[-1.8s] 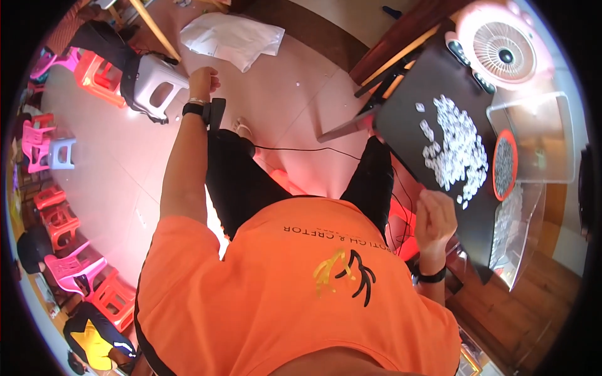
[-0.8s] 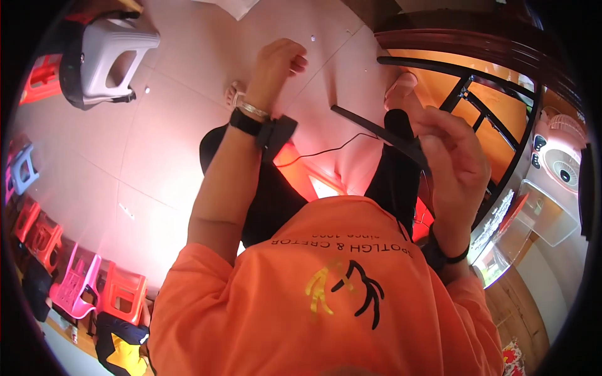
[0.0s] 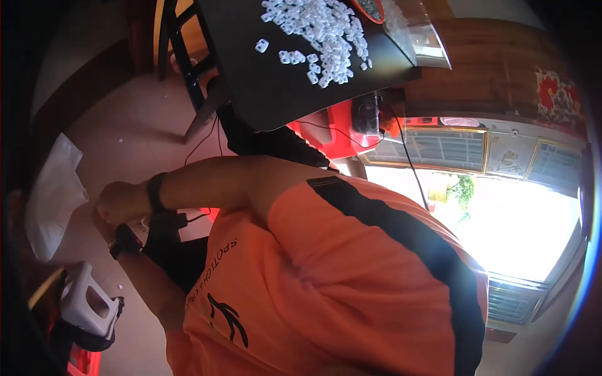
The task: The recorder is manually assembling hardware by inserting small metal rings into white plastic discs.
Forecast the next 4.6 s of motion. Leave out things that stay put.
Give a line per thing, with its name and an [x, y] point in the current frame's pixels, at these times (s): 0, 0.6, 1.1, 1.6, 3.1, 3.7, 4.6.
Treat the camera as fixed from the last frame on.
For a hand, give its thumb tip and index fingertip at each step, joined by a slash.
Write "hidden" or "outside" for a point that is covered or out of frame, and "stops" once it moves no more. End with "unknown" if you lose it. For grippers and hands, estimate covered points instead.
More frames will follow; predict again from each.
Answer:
white plastic bag: [54, 196] [54, 196] [54, 196] [54, 196] [48, 200] [36, 265] [71, 276]
left hand: [93, 201]/[95, 194] [69, 232]/[69, 219] [73, 231]/[78, 218] [75, 216]/[82, 204] [78, 217]/[81, 205] [69, 265]/[67, 251] [86, 298]/[71, 290]
right hand: [111, 218]/[108, 218] [107, 134]/[111, 132] [128, 136]/[130, 130] [125, 137]/[125, 135] [70, 186]/[75, 180] [25, 244]/[31, 242] [120, 317]/[114, 321]

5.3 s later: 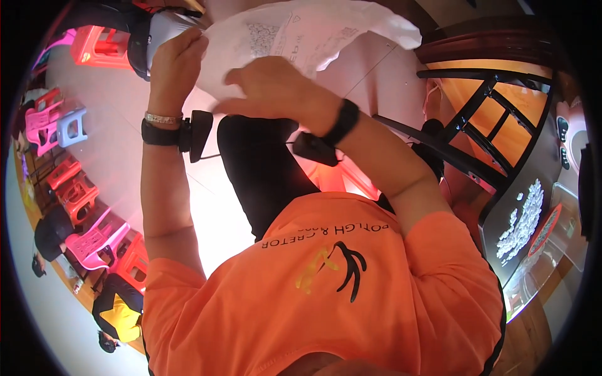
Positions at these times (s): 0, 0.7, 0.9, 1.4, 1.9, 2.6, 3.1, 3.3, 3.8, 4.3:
white plastic bag: [292, 39] [418, 245] [463, 242] [351, 89] [346, 93] [344, 94] [341, 97] [341, 97] [343, 97] [349, 96]
orange plate of metal rings: [545, 230] [545, 230] [545, 230] [545, 230] [545, 230] [545, 230] [549, 229] [550, 227] [545, 249] [531, 249]
left hand: [204, 39]/[204, 37] [218, 84]/[221, 84] [224, 93]/[229, 94] [237, 90]/[240, 94] [232, 95]/[234, 100] [232, 95]/[233, 100] [230, 100]/[230, 103] [231, 99]/[230, 101] [234, 96]/[235, 98] [240, 89]/[242, 93]
right hand: [228, 106]/[242, 90] [344, 186]/[350, 180] [398, 230]/[393, 216] [535, 263]/[535, 252] [542, 227]/[537, 219] [535, 239]/[540, 230] [535, 232]/[537, 228] [535, 228]/[537, 224] [529, 258]/[530, 258] [504, 265]/[505, 269]

